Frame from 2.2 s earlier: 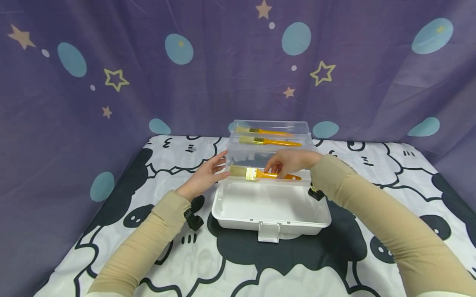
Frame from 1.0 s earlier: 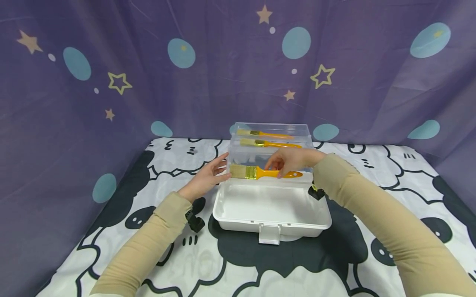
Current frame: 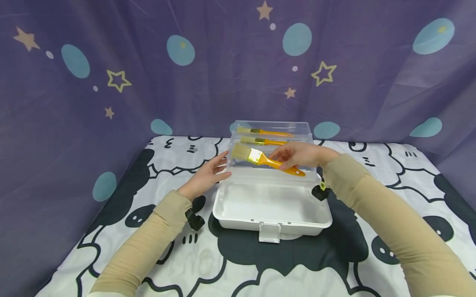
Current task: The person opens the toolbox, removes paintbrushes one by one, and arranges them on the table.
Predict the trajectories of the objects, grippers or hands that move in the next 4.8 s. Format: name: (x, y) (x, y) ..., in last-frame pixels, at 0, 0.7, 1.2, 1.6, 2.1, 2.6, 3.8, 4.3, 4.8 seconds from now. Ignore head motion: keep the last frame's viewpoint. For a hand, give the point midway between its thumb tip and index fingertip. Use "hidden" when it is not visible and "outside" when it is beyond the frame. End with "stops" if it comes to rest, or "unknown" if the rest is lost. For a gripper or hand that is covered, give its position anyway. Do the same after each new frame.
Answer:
wide orange-handled paintbrush: (268, 161) (273, 149) (283, 148) (293, 147) (306, 145) (323, 146) (339, 171) (333, 179) (331, 181)
right hand: (269, 164) (273, 155) (281, 153) (290, 152) (301, 151) (316, 151) (333, 173) (330, 182) (327, 184)

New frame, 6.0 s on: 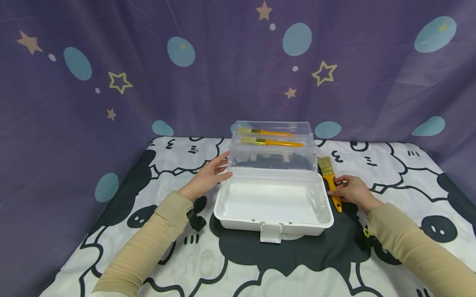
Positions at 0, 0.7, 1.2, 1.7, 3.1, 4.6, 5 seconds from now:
right hand: (326, 189) (328, 189) (329, 183) (328, 175) (312, 136) (277, 121) (272, 130)

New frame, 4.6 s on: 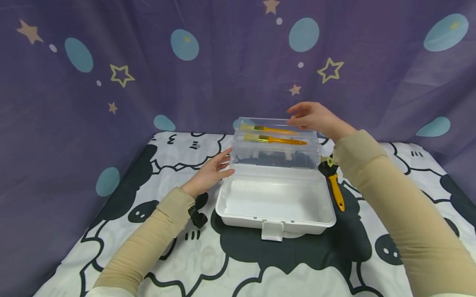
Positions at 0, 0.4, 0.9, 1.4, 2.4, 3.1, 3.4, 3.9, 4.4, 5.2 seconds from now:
right hand: (281, 119) (276, 128) (276, 133) (274, 138) stops

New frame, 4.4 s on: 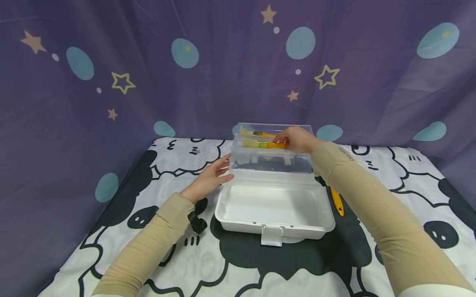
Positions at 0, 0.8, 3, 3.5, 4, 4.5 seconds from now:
medium orange-handled paintbrush: (274, 145) (273, 141) (271, 133) (278, 138) (288, 142) (303, 143)
right hand: (274, 145) (274, 144) (268, 137) (275, 142) (284, 146) (296, 148)

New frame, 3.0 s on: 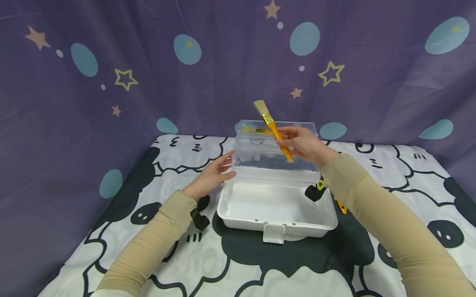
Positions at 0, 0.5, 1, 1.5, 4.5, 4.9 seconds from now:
medium orange-handled paintbrush: (274, 130) (281, 135) (291, 140) (306, 141) (359, 179) (358, 182)
right hand: (271, 135) (278, 140) (287, 144) (300, 145) (352, 181) (354, 185)

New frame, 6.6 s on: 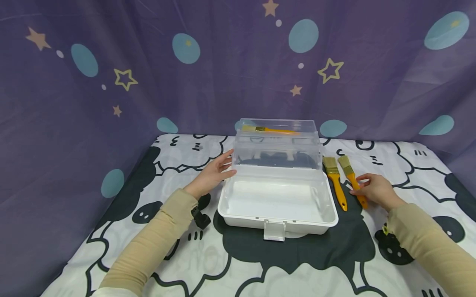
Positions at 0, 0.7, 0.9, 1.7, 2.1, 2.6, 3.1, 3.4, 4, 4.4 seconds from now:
right hand: (349, 188) (351, 188) (352, 187) (352, 171) (354, 169) (346, 157) (333, 139) (327, 128) (311, 107) (300, 101)

